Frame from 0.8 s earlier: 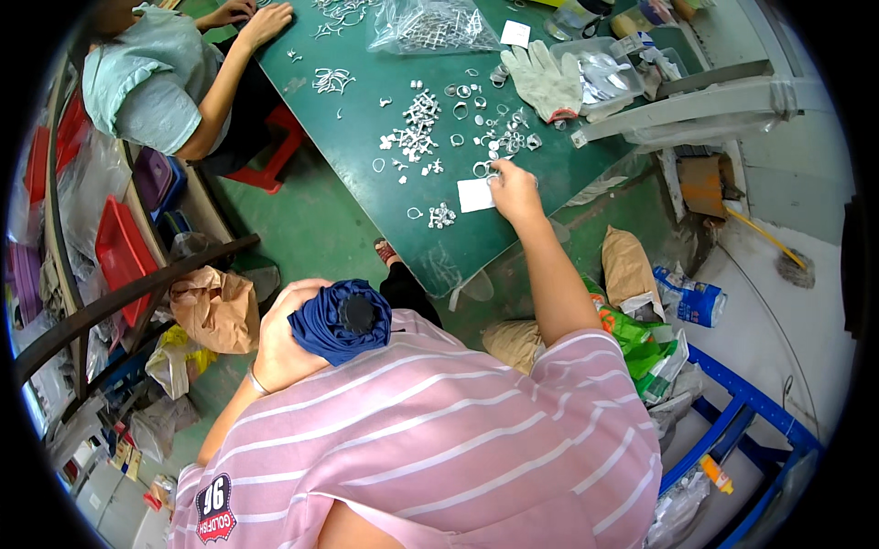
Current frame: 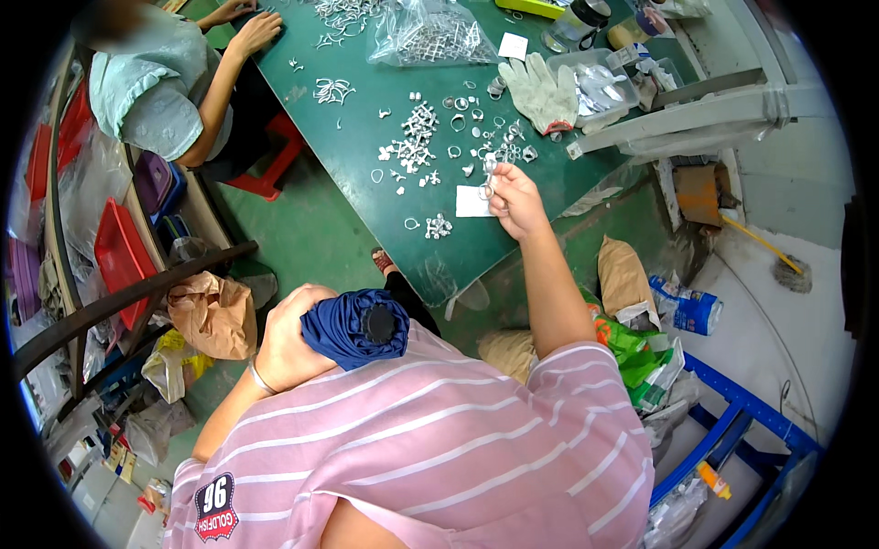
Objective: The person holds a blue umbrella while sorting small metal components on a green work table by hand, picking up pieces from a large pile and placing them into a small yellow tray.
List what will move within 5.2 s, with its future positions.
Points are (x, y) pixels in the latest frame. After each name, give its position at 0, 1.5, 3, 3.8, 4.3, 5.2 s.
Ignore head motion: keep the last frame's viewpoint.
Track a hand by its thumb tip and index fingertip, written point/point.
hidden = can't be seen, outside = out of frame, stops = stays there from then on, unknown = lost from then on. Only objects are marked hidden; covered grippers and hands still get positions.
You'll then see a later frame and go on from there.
folded blue umbrella: (354, 328) (383, 324) (336, 333) (346, 341) (347, 342) (347, 350)
small bunch of metal rings: (488, 176) (356, 262) (402, 167) (417, 220) stops
left hand: (354, 342)/(338, 303) (370, 334)/(357, 289) (325, 337)/(310, 306) (333, 348)/(317, 316) (334, 353)/(315, 318) (334, 359)/(313, 332)
right hand: (490, 179)/(490, 169) (363, 275)/(356, 259) (416, 172)/(409, 168) (421, 201)/(421, 195) (421, 188)/(425, 182) (404, 193)/(404, 187)

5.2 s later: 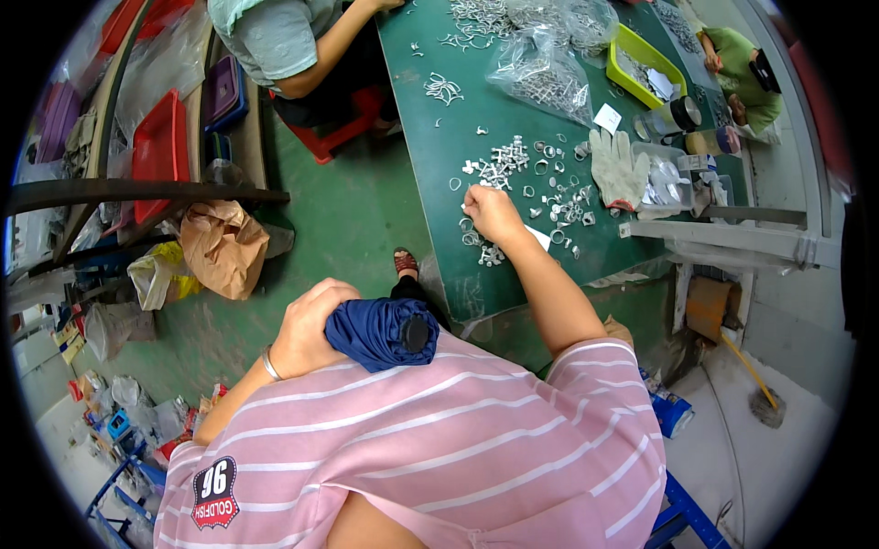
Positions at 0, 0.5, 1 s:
right hand: (467, 210)/(468, 204) (473, 213)/(469, 206) (460, 155)/(463, 148)

